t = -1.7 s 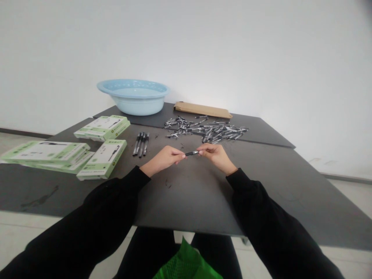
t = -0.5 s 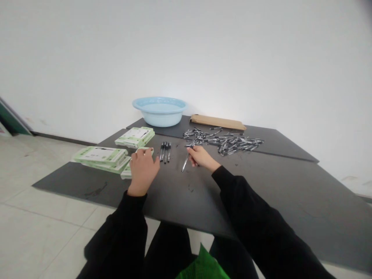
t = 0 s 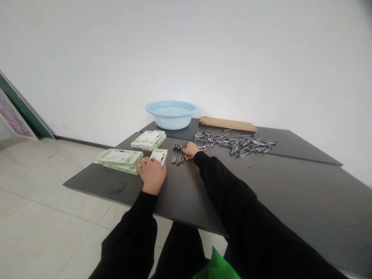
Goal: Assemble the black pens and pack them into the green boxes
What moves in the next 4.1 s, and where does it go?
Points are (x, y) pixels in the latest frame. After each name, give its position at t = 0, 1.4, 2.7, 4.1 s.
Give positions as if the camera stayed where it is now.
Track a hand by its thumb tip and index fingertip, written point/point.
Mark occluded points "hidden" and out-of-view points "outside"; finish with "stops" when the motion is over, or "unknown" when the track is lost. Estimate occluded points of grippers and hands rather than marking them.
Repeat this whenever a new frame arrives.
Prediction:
black capped pen: (184, 153) (195, 151) stops
green and white pen box: (156, 160) (221, 178) (216, 169) (237, 167)
left hand: (163, 165)/(154, 162) (233, 190)/(217, 164) (230, 173)/(210, 156) (245, 168)/(245, 159)
right hand: (182, 152)/(183, 154) (240, 181)/(227, 170) (229, 179)/(215, 172) (250, 160)/(243, 145)

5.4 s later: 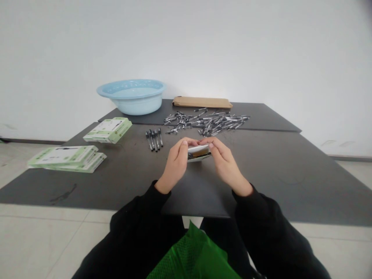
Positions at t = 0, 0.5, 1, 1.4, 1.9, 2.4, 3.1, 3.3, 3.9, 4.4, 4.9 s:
black capped pen: (160, 137) (160, 137) (160, 137) (159, 138) (172, 133) (147, 123) hidden hidden hidden hidden hidden
green and white pen box: (199, 153) (187, 169) (161, 168) (121, 169) (146, 166) (157, 166) (128, 166) (112, 168) (125, 166) (172, 163) (177, 165)
black capped pen: (157, 139) (157, 139) (157, 139) (157, 139) (157, 139) (157, 139) (157, 139) (156, 141) (173, 152) (206, 158) (223, 125)
black capped pen: (154, 140) (154, 140) (154, 140) (154, 140) (154, 140) (154, 140) (154, 140) (154, 142) (170, 153) (203, 159) (204, 165)
black capped pen: (151, 139) (151, 139) (151, 139) (151, 139) (151, 139) (151, 139) (151, 139) (151, 141) (169, 153) (201, 160) (208, 165)
black capped pen: (149, 141) (149, 141) (149, 141) (149, 141) (149, 141) (149, 141) (149, 141) (150, 143) (166, 153) (199, 160) (202, 168)
left hand: (187, 140)/(197, 147) (172, 145)/(186, 155) (167, 171)/(163, 158) (130, 170)/(125, 163) (149, 167)/(149, 161) (160, 168)/(160, 160) (134, 166)/(133, 160) (118, 167)/(116, 160) (131, 164)/(129, 156) (178, 166)/(175, 156) (181, 168)/(179, 158)
right hand: (209, 144)/(200, 147) (201, 151)/(189, 153) (175, 141)/(162, 152) (161, 135)/(162, 136) (171, 135)/(173, 137) (146, 136)/(146, 139) (152, 133)/(148, 137) (148, 135)/(146, 131) (168, 159)/(165, 149) (199, 164)/(199, 163) (213, 133)/(212, 137)

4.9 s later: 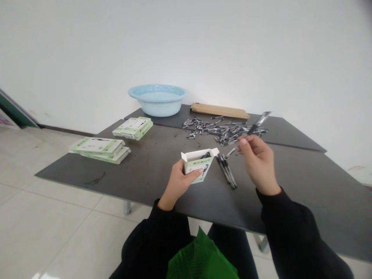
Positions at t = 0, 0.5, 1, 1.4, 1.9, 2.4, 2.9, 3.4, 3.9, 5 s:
black capped pen: (248, 135) (207, 145) hidden hidden hidden hidden hidden hidden hidden hidden
black capped pen: (229, 170) (229, 170) (229, 170) (227, 169) (226, 170) (242, 140) (203, 152) hidden hidden hidden
black capped pen: (227, 171) (227, 171) (227, 171) (227, 171) (227, 171) (227, 171) (227, 171) (227, 171) (227, 171) (236, 165)
right hand: (240, 141)/(238, 145) (203, 151)/(201, 153) (221, 150)/(212, 143) (218, 164)/(220, 166) (220, 162)/(223, 165) (242, 132)/(240, 142) (201, 152)/(198, 148) (229, 152)/(222, 146) (243, 155)/(236, 154) (234, 169)/(237, 172)

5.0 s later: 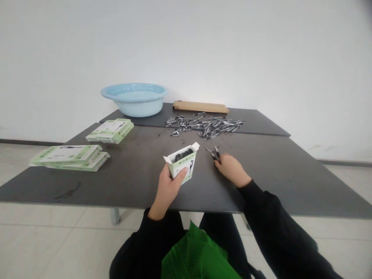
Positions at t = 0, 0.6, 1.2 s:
green and white pen box: (183, 164) (183, 164) (188, 177)
black capped pen: (219, 157) (219, 146) (209, 140)
left hand: (186, 168)/(181, 163) (186, 169)/(182, 162) (188, 181)/(191, 168)
right hand: (217, 161)/(220, 163) (215, 148)/(216, 146) (203, 142)/(203, 148)

